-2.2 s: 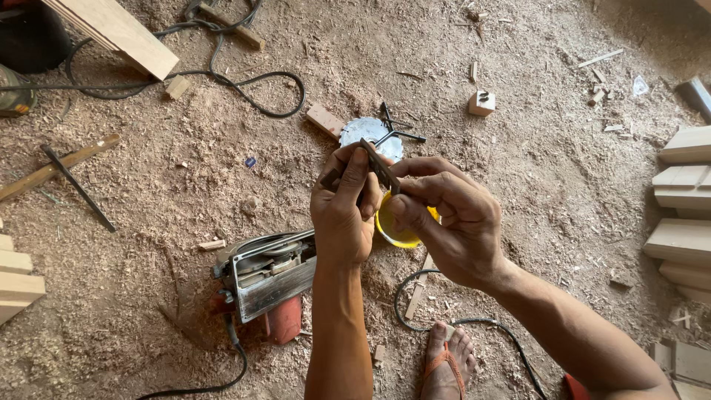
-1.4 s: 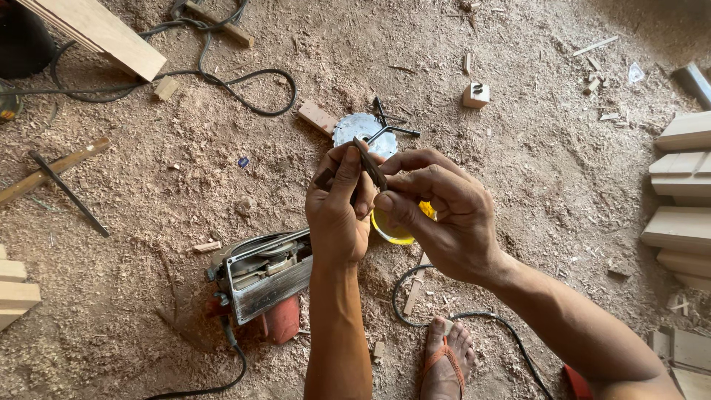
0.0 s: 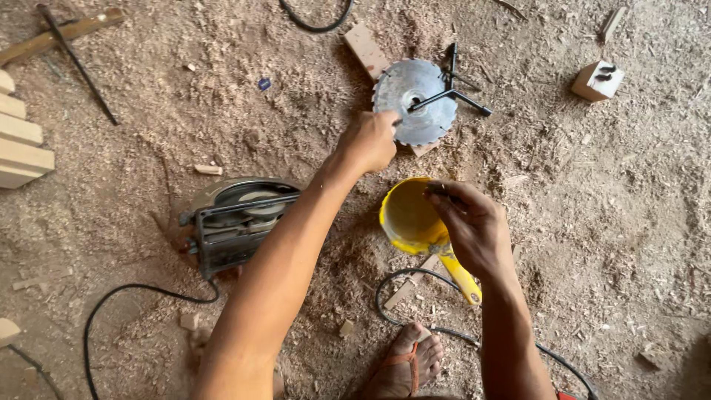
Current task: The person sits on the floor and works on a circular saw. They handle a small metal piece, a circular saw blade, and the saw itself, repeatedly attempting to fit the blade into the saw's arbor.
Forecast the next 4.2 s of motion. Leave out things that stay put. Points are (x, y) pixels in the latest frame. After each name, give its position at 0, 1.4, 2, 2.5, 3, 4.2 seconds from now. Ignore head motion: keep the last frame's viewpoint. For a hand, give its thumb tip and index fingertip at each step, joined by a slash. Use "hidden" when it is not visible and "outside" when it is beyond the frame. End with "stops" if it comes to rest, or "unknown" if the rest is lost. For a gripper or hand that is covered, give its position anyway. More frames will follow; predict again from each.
red and silver circular saw: (235, 228) (235, 228) (235, 228) (275, 240) (272, 243) (272, 276)
small slotted metal planer blade: (397, 121) (386, 110) (386, 110) (386, 110) (386, 110) hidden
small slotted metal planer blade: (447, 197) (357, 218) (227, 236) (330, 254) (389, 264) (343, 272)
left hand: (389, 132)/(397, 122) (349, 232)/(358, 215) (217, 223)/(225, 220) (209, 219)/(231, 229) (228, 226)/(244, 224) (202, 242)/(235, 236)
right hand: (435, 202)/(428, 189) (365, 230)/(364, 215) (213, 267)/(245, 211) (313, 266)/(345, 247) (374, 287)/(398, 257) (331, 306)/(333, 282)

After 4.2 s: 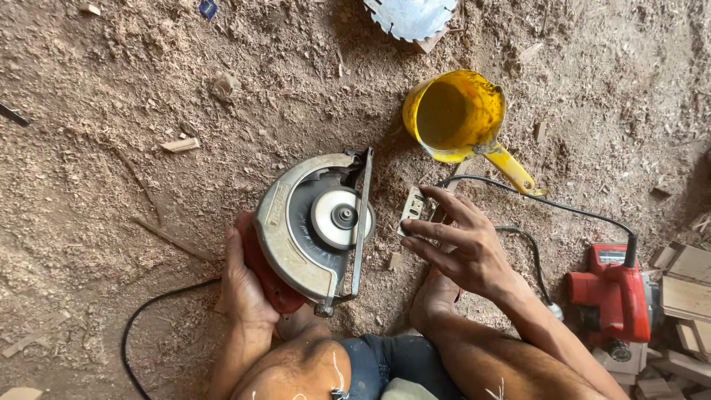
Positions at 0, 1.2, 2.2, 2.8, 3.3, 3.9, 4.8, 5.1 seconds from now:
small slotted metal planer blade: (412, 211) (382, 214) (380, 219) (379, 224) (377, 229) (377, 234) (385, 212) (384, 214)
right hand: (411, 249)/(407, 225) (387, 250)/(377, 228) (386, 257)/(374, 236) (385, 262)/(371, 241) (385, 267)/(372, 244) (383, 273)/(369, 252) (389, 247)/(379, 228) (388, 250)/(377, 230)

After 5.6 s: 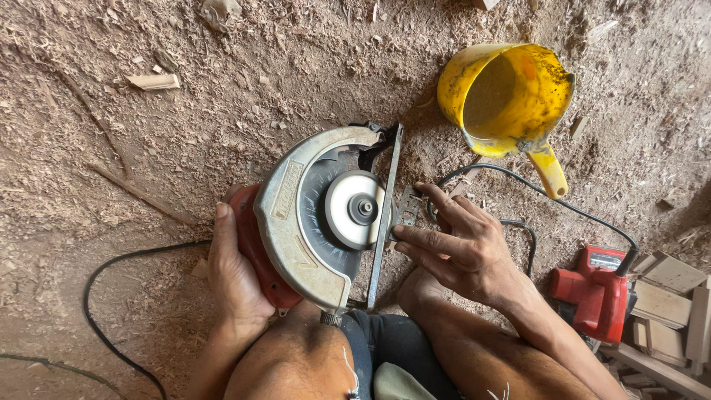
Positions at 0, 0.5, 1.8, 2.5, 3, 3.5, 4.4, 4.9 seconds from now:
red and silver circular saw: (317, 219) (317, 218) (317, 215) (317, 212) (316, 209) (311, 199) stops
small slotted metal planer blade: (405, 210) (404, 215) (401, 223) (399, 229) (398, 255) (624, 76) outside outside
left hand: (216, 211)/(256, 189) (220, 207)/(263, 185) (217, 205)/(257, 182) (217, 201)/(258, 180) (217, 199)/(262, 177) (215, 185)/(253, 163) (214, 172)/(254, 158) (216, 170)/(254, 156)
right hand: (406, 253)/(398, 230) (404, 258)/(396, 235) (406, 269)/(392, 247) (405, 280)/(392, 253) (400, 306)/(391, 279) (704, 32)/(639, 69) outside outside

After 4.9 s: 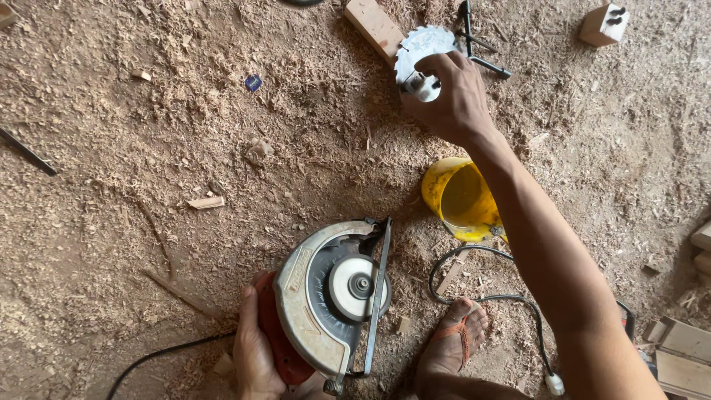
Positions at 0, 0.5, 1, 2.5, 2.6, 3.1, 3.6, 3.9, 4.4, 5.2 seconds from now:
red and silver circular saw: (323, 304) (325, 300) (322, 300) (327, 301) (328, 301) (336, 314) stops
small slotted metal planer blade: (412, 82) (423, 75) (423, 71) (512, 239) (511, 247) (436, 304) (418, 301) (415, 302) (416, 304) (413, 310)
left hand: (245, 291)/(275, 274) (245, 291)/(274, 273) (244, 290)/(277, 271) (258, 299)/(282, 276) (259, 301)/(282, 276) (263, 317)/(295, 288) (263, 316)/(299, 288) (259, 319)/(295, 291) (262, 321)/(290, 294) (262, 320)/(290, 295)
right hand: (411, 102)/(425, 73) (419, 78)/(430, 68) (412, 79)/(436, 59) (504, 262)/(519, 230) (505, 263)/(520, 234) (438, 343)/(435, 314) (420, 340)/(415, 317) (418, 340)/(412, 318) (418, 342)/(410, 321) (416, 347)/(408, 329)

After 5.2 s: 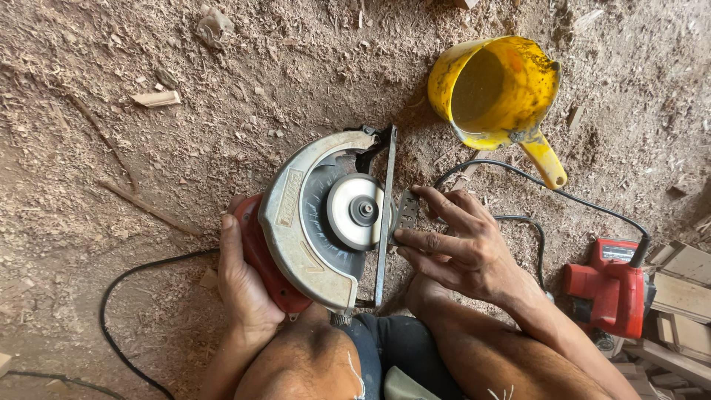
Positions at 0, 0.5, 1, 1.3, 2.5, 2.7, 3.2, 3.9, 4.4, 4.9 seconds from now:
right hand: (405, 256)/(398, 236) (404, 263)/(397, 241) (406, 272)/(396, 249) (409, 276)/(396, 251) (408, 240)/(403, 221) (407, 241)/(402, 222) (405, 246)/(400, 226) (407, 253)/(398, 232) (405, 258)/(396, 237) (405, 266)/(396, 244)

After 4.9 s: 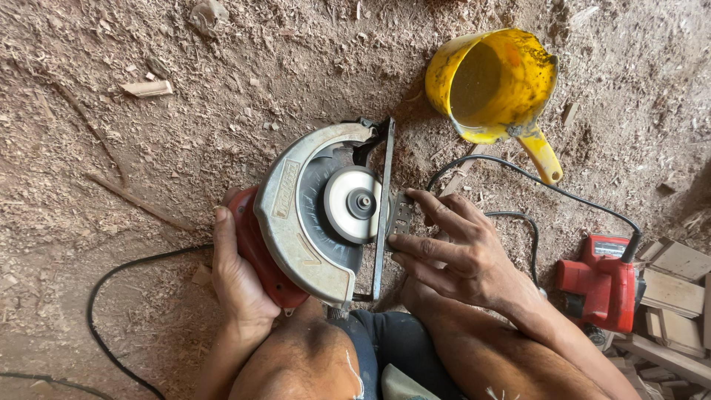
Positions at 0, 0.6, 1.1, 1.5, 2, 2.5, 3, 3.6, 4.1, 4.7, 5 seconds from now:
red and silver circular saw: (314, 214) (313, 214) (313, 212) (311, 208) (277, 161) (285, 174) stops
small slotted metal planer blade: (399, 218) (397, 222) (397, 227) (402, 256) (504, 199) (523, 213) (335, 287) (278, 288) (335, 377) (628, 124) (628, 136)
left hand: (217, 215)/(266, 188) (215, 214)/(267, 186) (216, 209)/(263, 180) (212, 202)/(251, 174) (190, 157)/(215, 156) (70, 224)/(62, 216) (331, 290)/(340, 253) (233, 298)/(296, 281) outside/(345, 344) (576, 112)/(652, 80) (603, 146)/(661, 94)
right hand: (403, 262)/(394, 240) (403, 269)/(392, 245) (402, 275)/(392, 249) (422, 307)/(417, 293) (566, 197)/(524, 189) (581, 194)/(549, 190) (411, 319)/(380, 295) outside outside outside outside

